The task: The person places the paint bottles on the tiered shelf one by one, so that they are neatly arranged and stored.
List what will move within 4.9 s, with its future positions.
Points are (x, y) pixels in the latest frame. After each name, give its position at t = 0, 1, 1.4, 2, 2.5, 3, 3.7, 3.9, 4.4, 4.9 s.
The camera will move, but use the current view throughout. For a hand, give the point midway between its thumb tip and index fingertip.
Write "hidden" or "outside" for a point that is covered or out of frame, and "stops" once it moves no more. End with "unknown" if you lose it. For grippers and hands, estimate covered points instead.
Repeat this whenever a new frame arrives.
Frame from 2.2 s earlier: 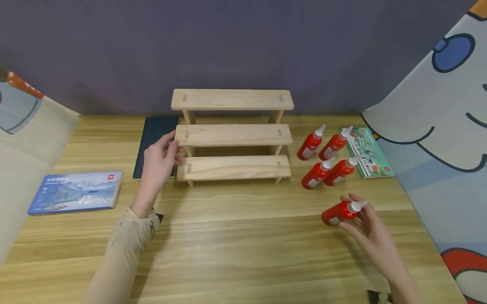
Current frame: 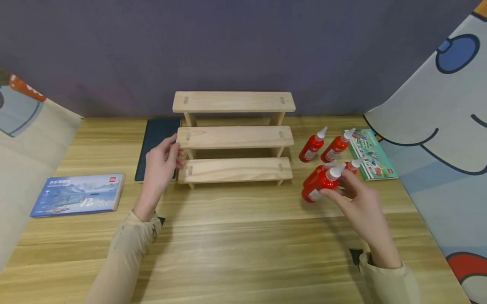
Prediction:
red paint bottle with white nozzle: (320, 184) (305, 162) (299, 151) (294, 138) (290, 126) (288, 123) stops
right hand: (326, 183) (309, 160) (303, 146) (298, 130) (294, 117) (291, 113) (300, 111) (313, 116) (338, 135) (341, 152)

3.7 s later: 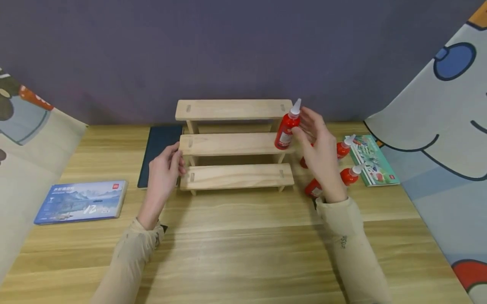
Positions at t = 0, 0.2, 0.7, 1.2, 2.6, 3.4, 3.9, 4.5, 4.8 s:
red paint bottle with white nozzle: (314, 188) (314, 188) (314, 188) (314, 188) (314, 188) (314, 183) (314, 183) (311, 181) (307, 176)
right hand: (300, 118) (312, 122) (337, 141) (341, 158) (329, 181) (325, 182) (326, 183) (325, 179) (321, 174)

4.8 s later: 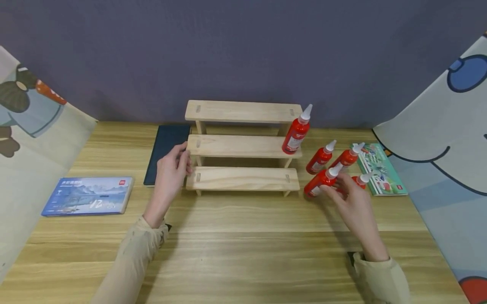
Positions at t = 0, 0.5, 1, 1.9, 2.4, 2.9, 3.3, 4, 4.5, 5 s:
red paint bottle with white nozzle: (320, 182) (316, 176) (304, 167) (278, 147) (265, 141) (259, 137) (252, 136) (248, 134) stops
right hand: (328, 180) (322, 173) (309, 164) (283, 144) (270, 134) (262, 131) (254, 129) (250, 128) (261, 129) (282, 139)

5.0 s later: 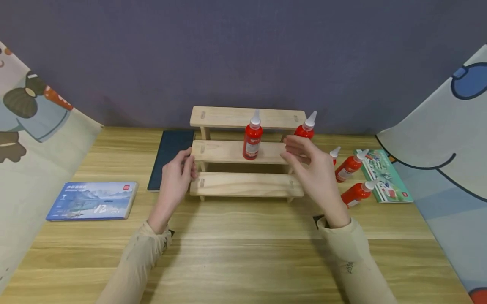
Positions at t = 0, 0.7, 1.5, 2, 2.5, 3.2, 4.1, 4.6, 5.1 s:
right hand: (286, 145) (302, 153) (323, 159) (338, 162) (347, 164) (358, 166) (369, 183) (366, 187) (362, 190)

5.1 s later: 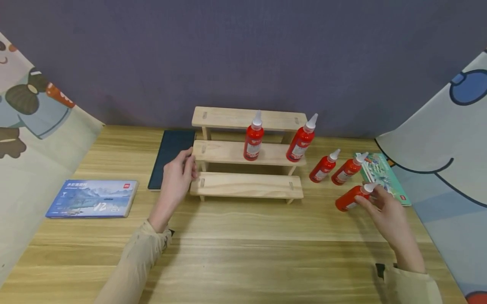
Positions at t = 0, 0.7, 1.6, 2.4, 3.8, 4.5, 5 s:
red paint bottle with white nozzle: (352, 198) (349, 195) (339, 188) (330, 189) (294, 177) (275, 179) (263, 175)
right hand: (362, 193) (361, 193) (351, 185) (339, 185) (300, 177) (280, 176) (267, 171)

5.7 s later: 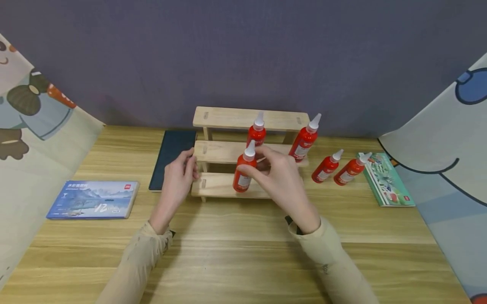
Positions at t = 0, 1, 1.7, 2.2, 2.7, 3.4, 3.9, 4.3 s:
red paint bottle with white nozzle: (244, 171) (225, 159) (214, 148) (212, 142) (207, 139) stops
right hand: (244, 163) (223, 148) (209, 136) (207, 133) (202, 129) (204, 127) (213, 130) (225, 136)

